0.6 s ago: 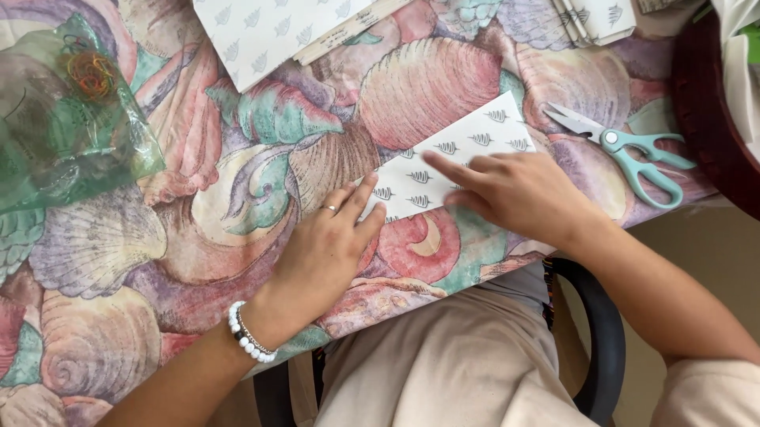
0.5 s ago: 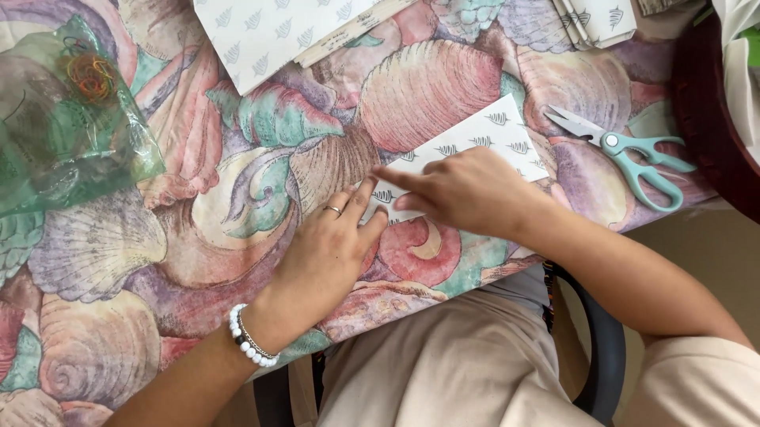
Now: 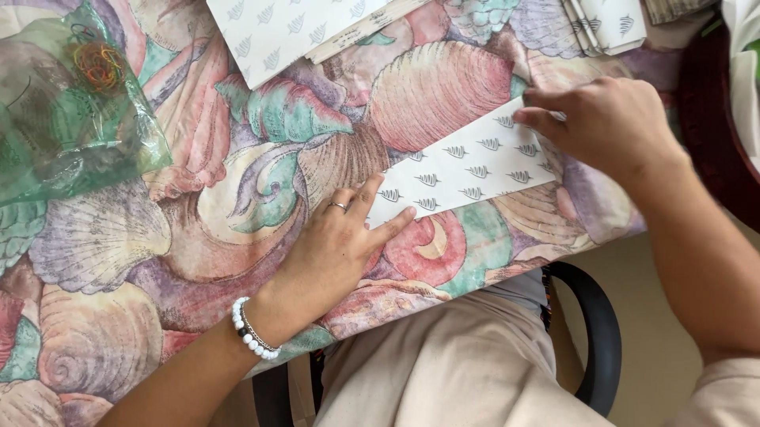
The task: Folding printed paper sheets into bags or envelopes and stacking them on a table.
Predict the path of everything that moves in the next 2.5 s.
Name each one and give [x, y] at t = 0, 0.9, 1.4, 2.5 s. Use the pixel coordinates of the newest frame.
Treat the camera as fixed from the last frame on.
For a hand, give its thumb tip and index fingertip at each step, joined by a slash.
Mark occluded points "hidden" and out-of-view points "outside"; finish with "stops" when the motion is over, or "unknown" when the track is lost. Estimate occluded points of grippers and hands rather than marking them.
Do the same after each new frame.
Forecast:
folded white leaf-print paper: [461, 166] [460, 173] [402, 116] outside
left hand: [365, 235]/[412, 210] [359, 218]/[379, 201] [384, 126]/[390, 150] [395, 74]/[387, 51]
right hand: [521, 116]/[530, 98] [475, 135]/[481, 115] [452, 24]/outside outside

